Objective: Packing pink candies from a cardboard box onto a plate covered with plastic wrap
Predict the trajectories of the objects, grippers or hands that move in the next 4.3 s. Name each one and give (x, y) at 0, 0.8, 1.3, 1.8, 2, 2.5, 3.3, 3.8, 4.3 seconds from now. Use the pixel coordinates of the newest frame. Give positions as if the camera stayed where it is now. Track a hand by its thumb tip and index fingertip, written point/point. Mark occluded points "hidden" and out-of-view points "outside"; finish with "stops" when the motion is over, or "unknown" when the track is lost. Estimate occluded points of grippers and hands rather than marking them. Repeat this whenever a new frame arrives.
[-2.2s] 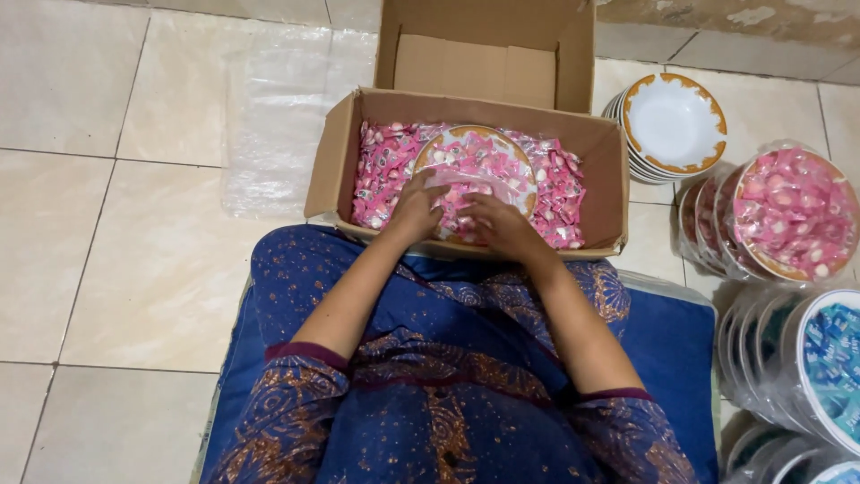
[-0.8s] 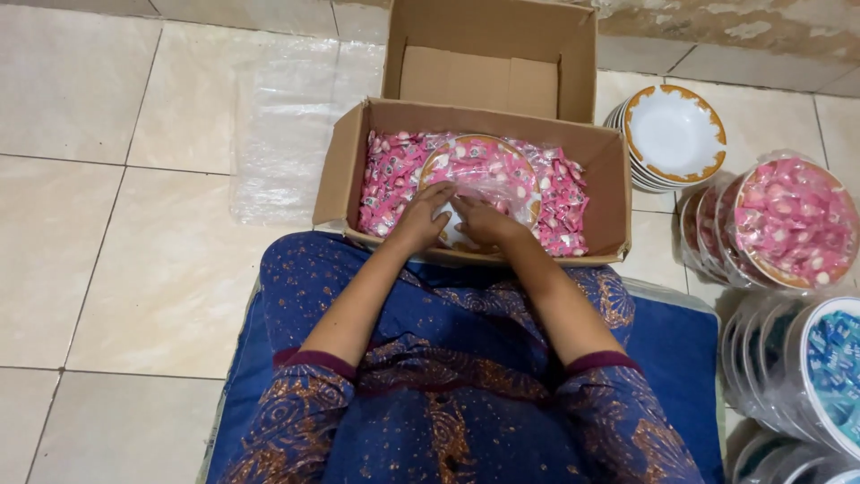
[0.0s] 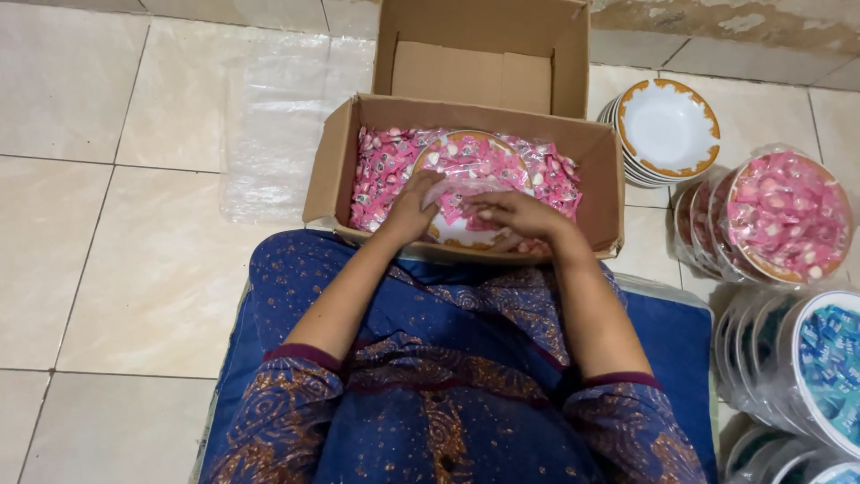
handful of pink candies: hidden hidden hidden (386, 174) (385, 181) (450, 204) hidden hidden hidden
handful of pink candies: hidden hidden (563, 200) (574, 187) (580, 185) (531, 207) hidden hidden hidden
left hand: (437, 205)/(445, 178) (398, 239)/(400, 213) (389, 204)/(397, 201) (392, 194)/(381, 150) (390, 193)/(384, 170) (453, 217)/(459, 196) (444, 203)/(453, 185) (403, 245)/(401, 233) (379, 211)/(382, 210)
right hand: (476, 216)/(460, 200) (535, 229)/(534, 208) (550, 209)/(549, 200) (551, 199)/(553, 188) (568, 185)/(570, 176) (527, 202)/(525, 191) (515, 200)/(505, 185) (536, 253)/(534, 233) (546, 226)/(546, 211)

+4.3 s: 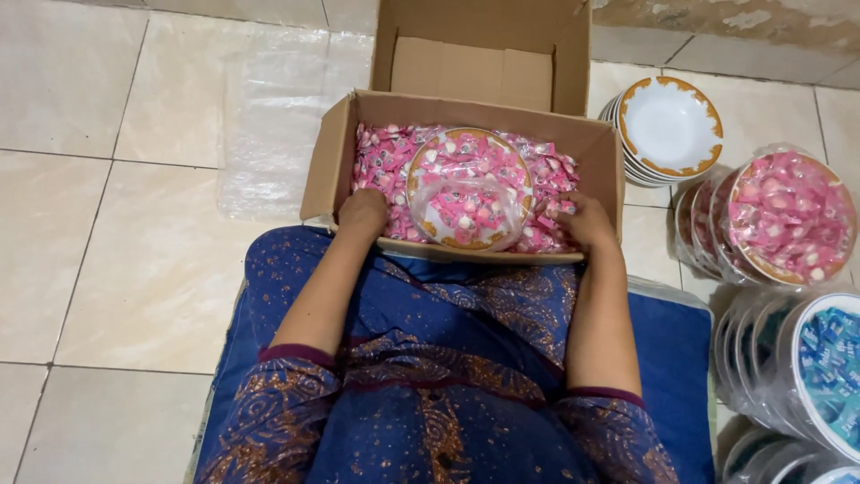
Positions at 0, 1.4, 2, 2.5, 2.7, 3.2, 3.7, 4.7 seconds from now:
handful of pink candies: hidden hidden hidden hidden (366, 186) (393, 195) (450, 202) hidden
handful of pink candies: hidden hidden hidden (560, 206) (568, 195) (545, 186) (495, 204) hidden
left hand: (376, 208)/(379, 207) (404, 197)/(406, 188) (392, 237)/(396, 225) (376, 205)/(379, 196) (374, 200)/(375, 187) (401, 197)/(395, 175) (448, 209)/(452, 197) (391, 215)/(399, 215)
right hand: (544, 225)/(544, 209) (548, 191)/(548, 175) (539, 239)/(534, 230) (556, 208)/(560, 203) (569, 196)/(566, 202) (550, 192)/(559, 176) (506, 206)/(497, 194) (542, 232)/(541, 220)

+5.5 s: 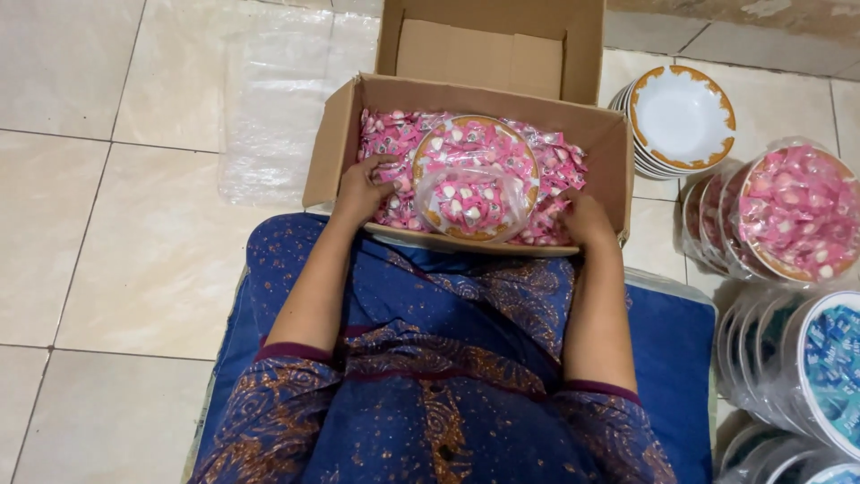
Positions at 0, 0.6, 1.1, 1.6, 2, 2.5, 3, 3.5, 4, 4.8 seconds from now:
handful of pink candies: (390, 175) (458, 193) hidden hidden hidden hidden hidden hidden hidden hidden
handful of pink candies: (556, 206) (500, 193) hidden hidden hidden hidden hidden hidden hidden hidden
left hand: (399, 185)/(398, 156) (449, 206)/(468, 182) (431, 199)/(448, 180) (433, 203)/(450, 178) (438, 212)/(455, 181) (440, 213)/(455, 178) (431, 210)/(453, 176) (426, 196)/(444, 171) (386, 224)/(392, 209) (385, 207)/(385, 205)
right hand: (560, 216)/(557, 201) (491, 199)/(492, 177) (457, 228)/(445, 217) (460, 236)/(450, 218) (457, 209)/(449, 178) (466, 235)/(458, 231) (448, 231)/(435, 217) (539, 191)/(524, 187) (537, 251)/(537, 229) (561, 197)/(559, 179)

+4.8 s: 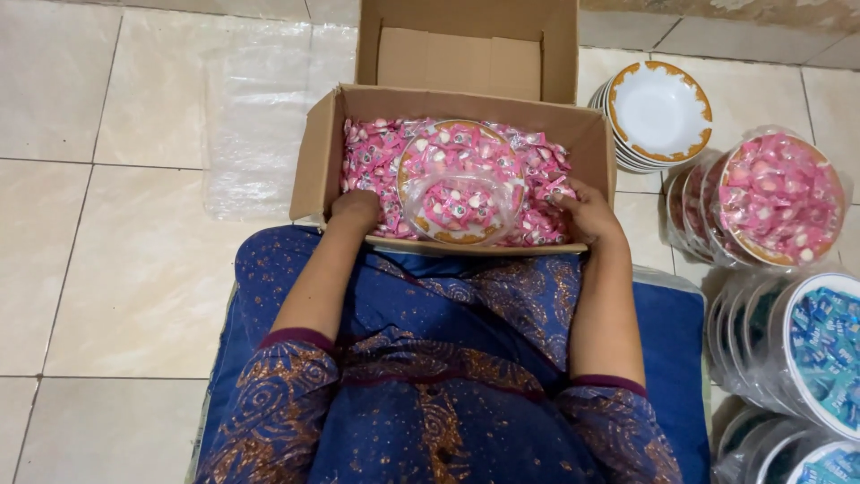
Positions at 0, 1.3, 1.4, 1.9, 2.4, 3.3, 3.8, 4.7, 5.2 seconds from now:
handful of pink candies: (560, 194) (489, 203) hidden hidden hidden hidden hidden hidden hidden
handful of pink candies: hidden hidden hidden hidden hidden (375, 186) (454, 199) hidden hidden
handful of pink candies: hidden hidden hidden hidden (545, 206) (556, 196) (484, 203) hidden hidden
left hand: (374, 215)/(374, 213) (444, 215)/(450, 182) (441, 207)/(451, 185) (402, 236)/(393, 218) (388, 232)/(387, 223) (376, 191)/(374, 182) (453, 209)/(459, 199) (396, 223)/(388, 193) (382, 217)/(382, 213)
right hand: (547, 196)/(544, 178) (488, 218)/(480, 193) (509, 194)/(506, 180) (522, 246)/(523, 228) (542, 221)/(540, 218) (552, 197)/(553, 178) (480, 214)/(470, 198) (514, 236)/(519, 211) (530, 237)/(528, 233)

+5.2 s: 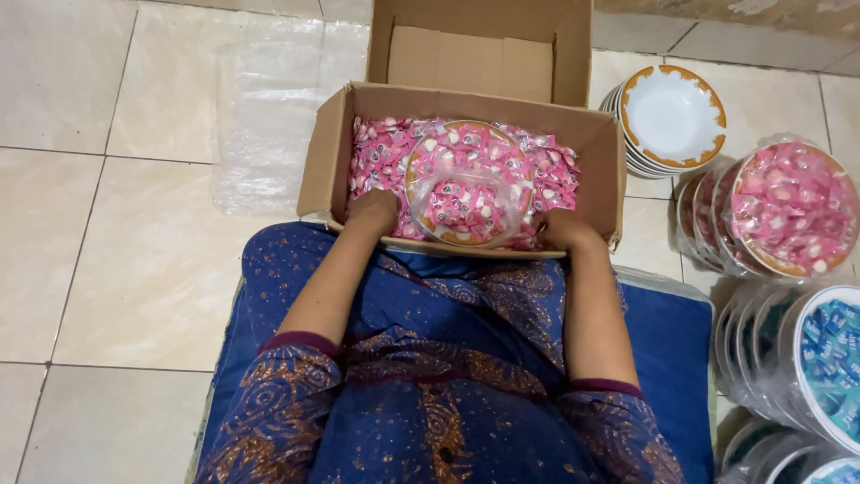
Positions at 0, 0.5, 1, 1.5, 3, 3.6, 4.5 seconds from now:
handful of pink candies: hidden (372, 182) (426, 184) (458, 196) hidden hidden hidden
handful of pink candies: hidden (553, 204) (557, 192) (496, 200) hidden hidden hidden
left hand: (388, 217)/(389, 212) (385, 196)/(382, 179) (436, 198)/(434, 177) (450, 210)/(467, 189) (431, 222)/(447, 189) (389, 203)/(391, 194) (387, 196)/(388, 184)
right hand: (536, 241)/(534, 237) (546, 214)/(541, 207) (544, 197)/(542, 189) (493, 205)/(489, 180) (458, 228)/(442, 203) (552, 188)/(549, 180) (542, 241)/(538, 233)

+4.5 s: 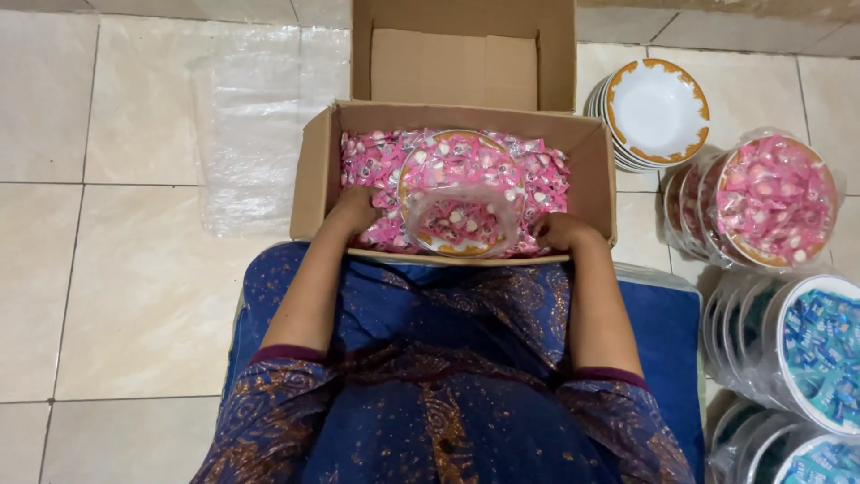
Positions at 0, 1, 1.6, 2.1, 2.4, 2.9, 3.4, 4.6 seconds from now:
handful of pink candies: (382, 200) (460, 216) hidden hidden hidden hidden hidden hidden
handful of pink candies: (537, 229) (505, 216) hidden hidden hidden hidden hidden hidden
handful of pink candies: hidden hidden hidden hidden (381, 205) (371, 194) (442, 225) hidden
handful of pink candies: hidden hidden hidden hidden (558, 208) (573, 196) (539, 209) hidden
left hand: (382, 213)/(382, 199) (457, 240)/(467, 209) (385, 200)/(388, 188) (378, 235)/(385, 231) (373, 229)/(386, 209) (375, 213)/(380, 197) (447, 239)/(455, 220) (392, 203)/(394, 196)
right hand: (538, 246)/(533, 237) (498, 226)/(498, 207) (540, 190)/(538, 182) (532, 248)/(528, 233) (542, 222)/(544, 209) (559, 195)/(566, 191) (539, 204)/(530, 188) (542, 203)/(539, 193)

